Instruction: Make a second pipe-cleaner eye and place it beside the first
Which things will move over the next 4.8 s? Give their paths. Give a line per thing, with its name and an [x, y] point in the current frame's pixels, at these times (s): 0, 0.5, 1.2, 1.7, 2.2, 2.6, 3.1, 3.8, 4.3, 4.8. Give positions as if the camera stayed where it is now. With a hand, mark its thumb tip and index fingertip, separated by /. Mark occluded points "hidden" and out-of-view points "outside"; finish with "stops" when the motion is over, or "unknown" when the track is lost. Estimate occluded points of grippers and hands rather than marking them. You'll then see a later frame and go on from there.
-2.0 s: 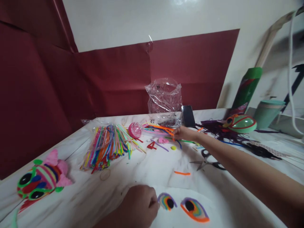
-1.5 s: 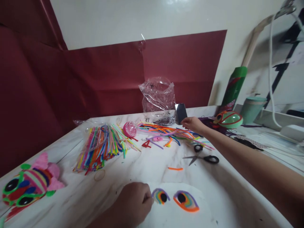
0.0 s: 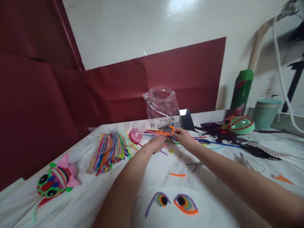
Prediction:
long orange pipe cleaner: [164, 132] [182, 125] [215, 103] [218, 164] outside outside outside outside [214, 225] [207, 196]
loose bunch of colorful pipe cleaners: [159, 134] [171, 137] [167, 140] stops
left hand: [164, 143]/[168, 136] [163, 141]/[165, 136] [154, 123]/[155, 123] [167, 181]/[166, 188] outside outside outside [151, 200]/[153, 202] outside/[165, 220] [162, 227]/[162, 222]
right hand: [170, 131]/[169, 130] [188, 118]/[188, 117] [215, 99]/[213, 102] [178, 181]/[177, 186] outside outside outside [169, 213]/[177, 221] [168, 212]/[175, 223] [180, 206]/[180, 211]

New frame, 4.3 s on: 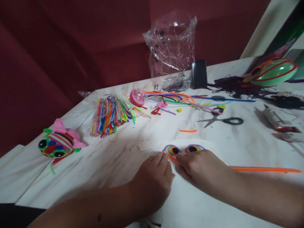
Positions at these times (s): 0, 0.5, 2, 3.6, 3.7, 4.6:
long orange pipe cleaner: [233, 168] [225, 146] [200, 132] [195, 123] [196, 125] [209, 135]
left hand: [174, 175]/[175, 167] [172, 172]/[171, 168] [171, 173]/[170, 168] [169, 174]/[170, 167] [170, 175]/[170, 169] [171, 177]/[169, 172]
right hand: [179, 161]/[185, 168] [190, 155]/[189, 159] [187, 151]/[186, 152] unknown

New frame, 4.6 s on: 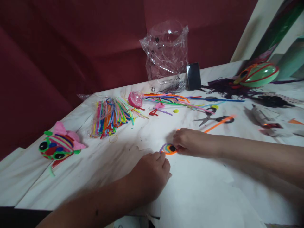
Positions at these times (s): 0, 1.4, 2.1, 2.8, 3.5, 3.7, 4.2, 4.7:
long orange pipe cleaner: [202, 133] [200, 122] [175, 104] [164, 99] [163, 93] [158, 96] [191, 79] [229, 105]
black-handled scissors: [212, 118] [212, 118] [212, 118] [212, 118] [219, 121] [228, 123] [187, 133] [183, 141]
left hand: [169, 174]/[166, 169] [164, 136]/[168, 139] [156, 125]/[156, 125] [155, 120]/[154, 123] [152, 121]/[151, 123] [152, 119]/[150, 121] [164, 126]/[161, 128] [171, 136]/[170, 135]
right hand: [179, 149]/[182, 154] [171, 135]/[172, 136] [231, 83]/[225, 79] [282, 117]/[270, 114] [231, 118]/[213, 115] [241, 123]/[224, 119] [188, 138]/[180, 129] [189, 143]/[178, 137]

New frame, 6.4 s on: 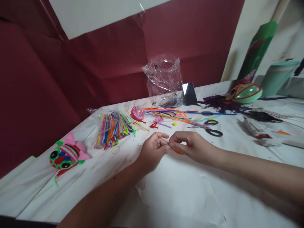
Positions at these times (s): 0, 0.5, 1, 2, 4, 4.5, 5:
black-handled scissors: [206, 127] [206, 127] [206, 127] [206, 127] [206, 127] [210, 127] [216, 133]
short orange pipe-cleaner piece: [169, 143] [174, 147] [173, 153] [192, 133] stops
left hand: [171, 147]/[169, 140] [170, 146]/[170, 151] [169, 150]/[169, 155] [155, 152]/[155, 157] [150, 152]/[154, 151] [149, 154]/[154, 150] [150, 147]/[152, 144]
right hand: [171, 144]/[172, 149] [178, 147]/[179, 151] [181, 152]/[181, 157] [190, 158]/[193, 164] [236, 126]/[228, 124] [220, 128]/[212, 127] [215, 134]/[213, 131]

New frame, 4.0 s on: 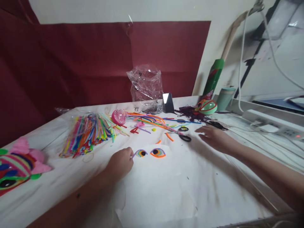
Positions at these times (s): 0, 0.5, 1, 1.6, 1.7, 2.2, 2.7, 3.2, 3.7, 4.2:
black-handled scissors: [180, 133] [182, 134] [185, 139] [139, 169] [138, 166] [139, 166] [139, 171] [137, 173] [138, 172] [136, 175]
white paper sheet with pipe-cleaner eyes: [153, 181] [153, 181] [144, 184] [131, 176] [131, 175] [130, 175] [129, 183] [142, 184] [147, 183] [145, 183]
short purple pipe-cleaner piece: [133, 155] [130, 157] [128, 153] [124, 147] [124, 147] [121, 146] [119, 155] [124, 159] [129, 156] [127, 154]
left hand: [127, 159]/[131, 158] [126, 162]/[132, 157] [128, 155]/[131, 151] [126, 150]/[126, 147] [127, 149]/[127, 145] [126, 147]/[124, 142] [127, 142]/[122, 150] [131, 147]/[129, 150] [133, 151]/[131, 153] [134, 148]/[129, 153]
right hand: [200, 134]/[194, 132] [189, 136]/[184, 134] [185, 140]/[184, 138] [144, 168]/[140, 170] [144, 166]/[139, 167] [145, 170]/[138, 165] [145, 177]/[137, 169] [145, 175]/[136, 171] [144, 173]/[140, 175] [141, 180]/[141, 175]

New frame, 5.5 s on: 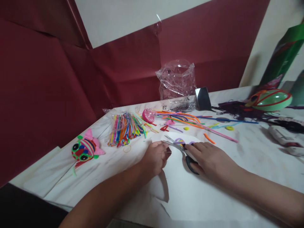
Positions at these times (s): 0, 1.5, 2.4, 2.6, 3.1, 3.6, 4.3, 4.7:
black-handled scissors: [185, 154] [241, 129] stops
white paper sheet with pipe-cleaner eyes: [197, 177] [195, 172] [200, 179] [201, 179] [200, 179] [195, 173] stops
left hand: [171, 143]/[167, 146] [171, 143]/[167, 144] [176, 148]/[172, 152] [175, 148]/[167, 154] stops
right hand: [194, 158]/[185, 149] [205, 132]/[201, 125] [187, 143]/[193, 149] [187, 142]/[195, 148] [188, 143]/[191, 148] stops

